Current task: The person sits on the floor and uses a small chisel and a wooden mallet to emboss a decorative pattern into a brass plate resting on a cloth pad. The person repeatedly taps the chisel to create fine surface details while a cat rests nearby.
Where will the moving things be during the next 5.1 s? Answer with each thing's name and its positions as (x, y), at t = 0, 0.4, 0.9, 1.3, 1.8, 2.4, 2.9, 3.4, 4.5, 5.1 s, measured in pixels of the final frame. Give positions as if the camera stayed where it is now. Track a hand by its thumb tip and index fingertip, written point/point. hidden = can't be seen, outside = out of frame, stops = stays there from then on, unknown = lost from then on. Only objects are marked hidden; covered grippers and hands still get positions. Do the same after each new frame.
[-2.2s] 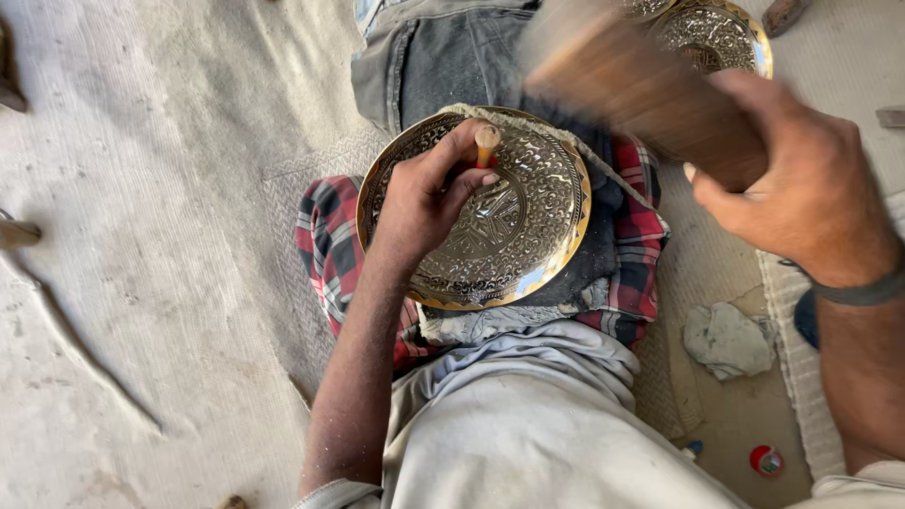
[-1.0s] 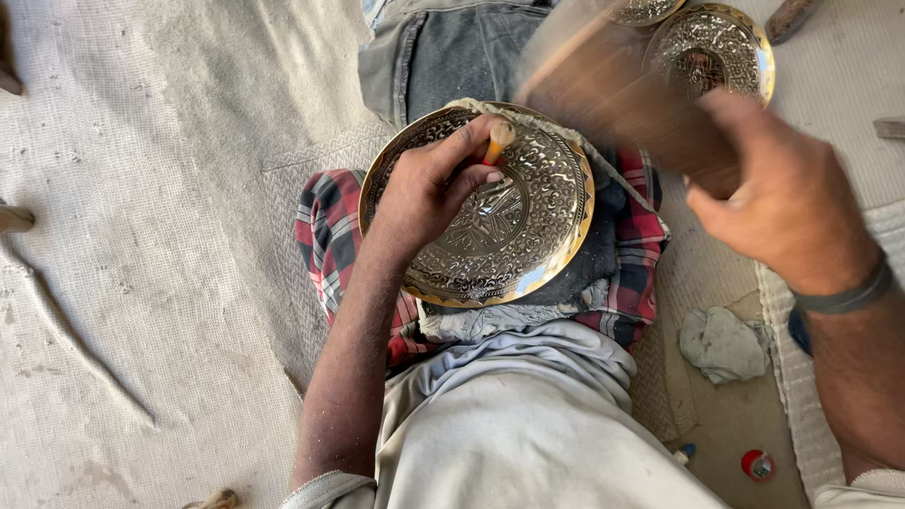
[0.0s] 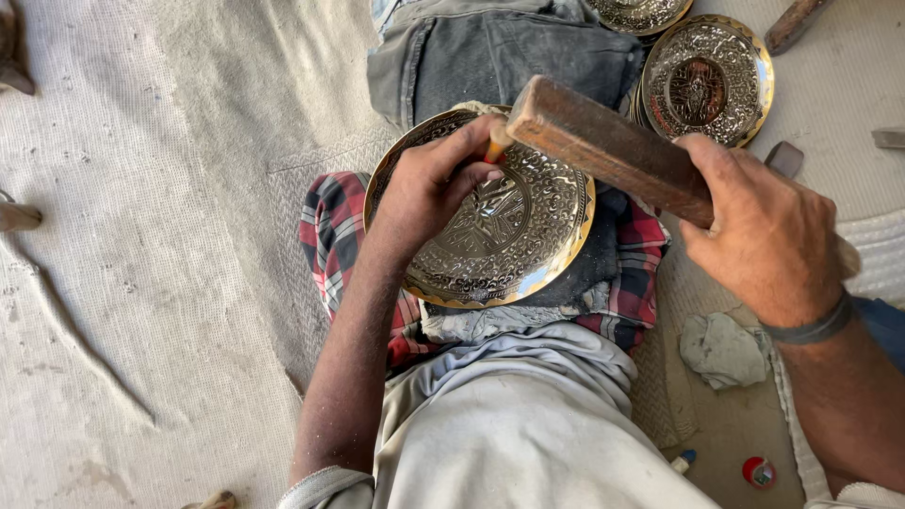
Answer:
small chisel with orange and red handle: (493, 150) (487, 147) (488, 151) (486, 148) (488, 146) (487, 142) (486, 149) (490, 146) (309, 265) (466, 148)
wooden mallet: (665, 175) (660, 148) (664, 154) (666, 157) (675, 144) (662, 117) (644, 144) (664, 164) (668, 227) (633, 229)
left hand: (497, 178)/(490, 111) (496, 173)/(486, 108) (494, 175)/(489, 112) (493, 173)/(491, 108) (496, 170)/(489, 107) (495, 164)/(493, 105) (495, 173)/(490, 114) (493, 170)/(492, 113) (322, 277)/(288, 260) (482, 166)/(450, 127)
right hand: (685, 220)/(694, 142) (701, 189)/(696, 124) (690, 179)/(681, 120) (690, 192)/(686, 122) (688, 198)/(714, 115) (676, 173)/(698, 98) (680, 188)/(678, 116) (679, 192)/(678, 122) (614, 264)/(641, 241) (613, 267)/(661, 205)

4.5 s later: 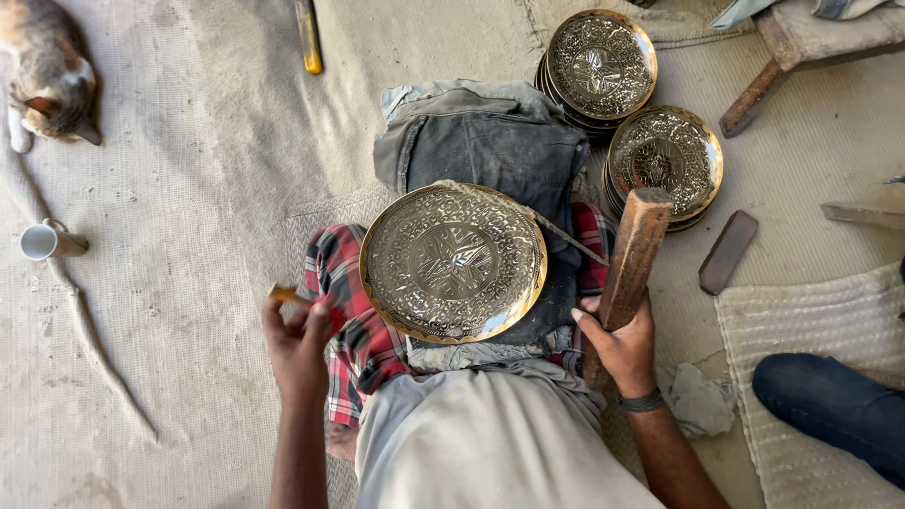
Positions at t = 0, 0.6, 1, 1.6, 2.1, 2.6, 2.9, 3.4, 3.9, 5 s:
small chisel with orange and red handle: (308, 303) (437, 209) hidden hidden hidden (439, 203) (451, 208) (456, 210) (460, 212) (463, 213)
wooden mallet: (625, 280) (585, 281) (530, 231) (575, 230) (568, 233) (543, 203) (578, 220) (567, 222) (587, 254) (590, 233)
left hand: (318, 313)/(291, 297) (451, 224)/(422, 193) (446, 225)/(428, 196) (449, 220)/(431, 203) (448, 222)/(433, 196) (449, 217)/(431, 190) (457, 224)/(442, 184) (463, 229)/(458, 188) (462, 229)/(461, 187) (464, 230)/(469, 187)
right hand: (578, 311)/(601, 292) (569, 315)/(608, 261) (546, 248)/(528, 186) (566, 239)/(541, 182) (583, 241)/(548, 185) (559, 238)/(561, 170) (592, 271)/(604, 196) (582, 268)/(593, 204) (590, 284)/(602, 214) (585, 284)/(610, 223)

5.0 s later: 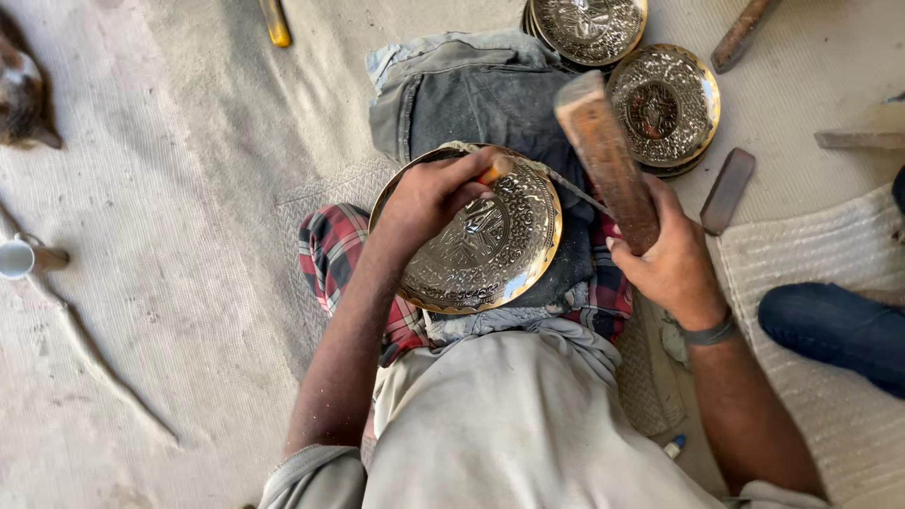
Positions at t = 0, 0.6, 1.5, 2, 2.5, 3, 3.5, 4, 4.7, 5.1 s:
small chisel with orange and red handle: (488, 175) (498, 175) (491, 177) (505, 167) (516, 183) (515, 183) (468, 181) (485, 181) (491, 180) (485, 187)
wooden mallet: (619, 184) (620, 200) (605, 217) (636, 214) (691, 238) (629, 212) (598, 177) (602, 200) (617, 202) (622, 201)
left hand: (489, 193)/(493, 147) (496, 196)/(508, 155) (492, 196)/(505, 153) (506, 193)/(505, 146) (514, 203)/(530, 162) (509, 204)/(527, 162) (477, 195)/(464, 179) (490, 200)/(488, 159) (492, 200)/(497, 153) (492, 205)/(486, 164)
right hand: (617, 237)/(641, 172) (604, 251)/(633, 203) (620, 256)/(647, 196) (601, 269)/(634, 222) (616, 265)/(658, 224) (615, 258)/(637, 216) (620, 210)/(617, 146) (636, 241)/(635, 175) (621, 225)/(633, 181) (622, 224)/(630, 154)

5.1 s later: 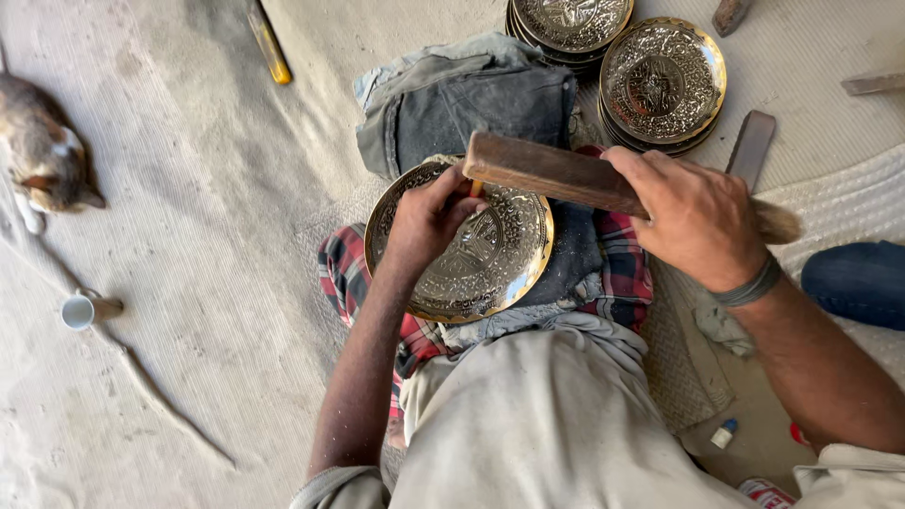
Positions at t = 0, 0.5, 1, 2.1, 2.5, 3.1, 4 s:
small chisel with orange and red handle: (475, 188) (473, 184) (471, 182) (474, 185) (474, 187) (416, 197) (490, 168)
wooden mallet: (615, 187) (614, 187) (638, 149) (596, 177) (590, 200) (555, 194) (630, 175)
engraved brass plate: (460, 240) (460, 240) (460, 240) (460, 240) (460, 240) (463, 231) (479, 226)
left hand: (484, 205)/(473, 165) (482, 203)/(475, 158) (479, 205)/(470, 162) (481, 207)/(473, 161) (479, 211)/(477, 163) (425, 211)/(405, 184) (496, 189)/(500, 141)
right hand: (619, 210)/(618, 139) (620, 214)/(623, 143) (606, 208)/(623, 171) (604, 229)/(610, 167) (605, 233)/(607, 169) (543, 239)/(565, 179) (615, 224)/(638, 181)

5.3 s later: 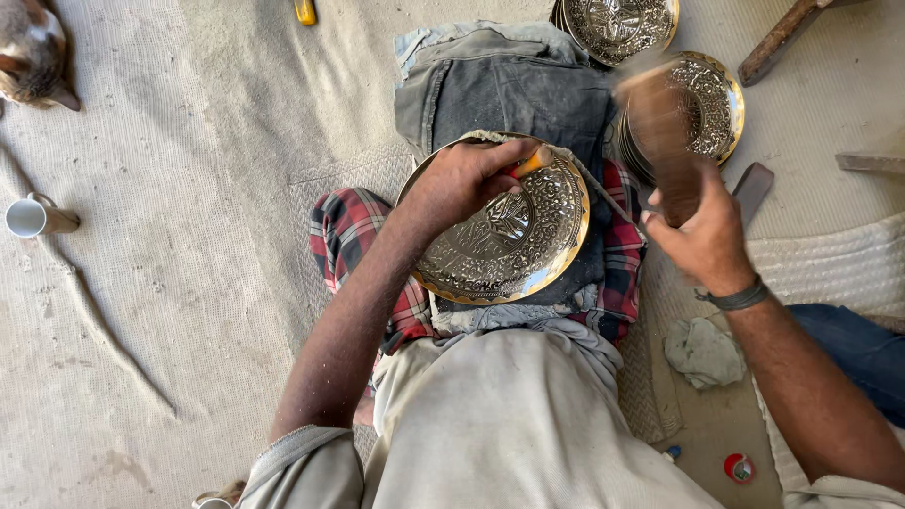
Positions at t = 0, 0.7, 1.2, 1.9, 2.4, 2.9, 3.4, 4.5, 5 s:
small chisel with orange and red handle: (525, 167) (513, 170) (504, 172) (428, 189) (429, 187) (430, 186) (432, 185) hidden (426, 170)
wooden mallet: (670, 158) (628, 181) (651, 156) (564, 164) (504, 157) (602, 155) (533, 147) (601, 159) (610, 151)
left hand: (525, 192)/(534, 145) (516, 193)/(519, 144) (508, 194)/(514, 150) (447, 197)/(415, 183) (448, 199)/(432, 189) (449, 199)/(433, 187) (451, 198)/(435, 187) (460, 201)/(444, 189) (451, 183)/(435, 163)
right hand: (643, 215)/(673, 156) (651, 218)/(666, 155) (642, 215)/(669, 151) (590, 189)/(566, 124) (513, 160)/(468, 115) (568, 148)/(509, 113) (584, 145)/(529, 101) (606, 164)/(547, 114) (637, 199)/(654, 123)

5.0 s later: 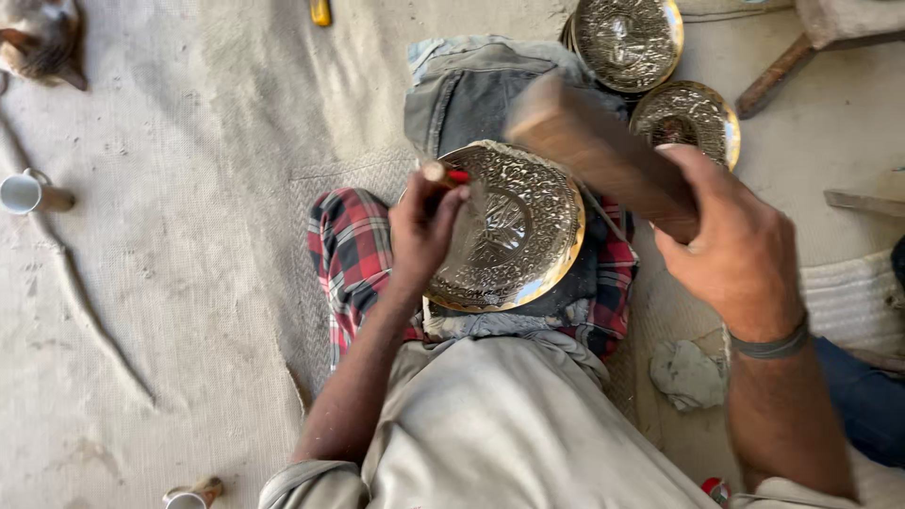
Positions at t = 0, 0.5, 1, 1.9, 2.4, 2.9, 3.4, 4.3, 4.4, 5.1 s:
small chisel with orange and red handle: (448, 175) (536, 177) (544, 186) (544, 198) (544, 198) (542, 205) (534, 205) (528, 207) (524, 209) (342, 141)
wooden mallet: (636, 175) (648, 252) (656, 224) (621, 244) (667, 256) (616, 249) (664, 253) (612, 246) (659, 248) (673, 244)
left hand: (471, 190)/(458, 168) (533, 202)/(551, 155) (542, 208)/(558, 166) (535, 214)/(564, 178) (531, 217)/(567, 179) (531, 220)/(564, 185) (525, 219)/(553, 189) (516, 223)/(538, 196) (514, 223)/(541, 191) (367, 163)/(337, 131)
right hand: (657, 225)/(684, 153) (622, 286)/(657, 246) (645, 263)/(676, 221) (621, 281)/(656, 243) (615, 290)/(650, 256) (613, 292)/(641, 256) (612, 288)/(639, 255) (608, 286)/(634, 251) (609, 285)/(636, 251) (629, 275)/(665, 249)

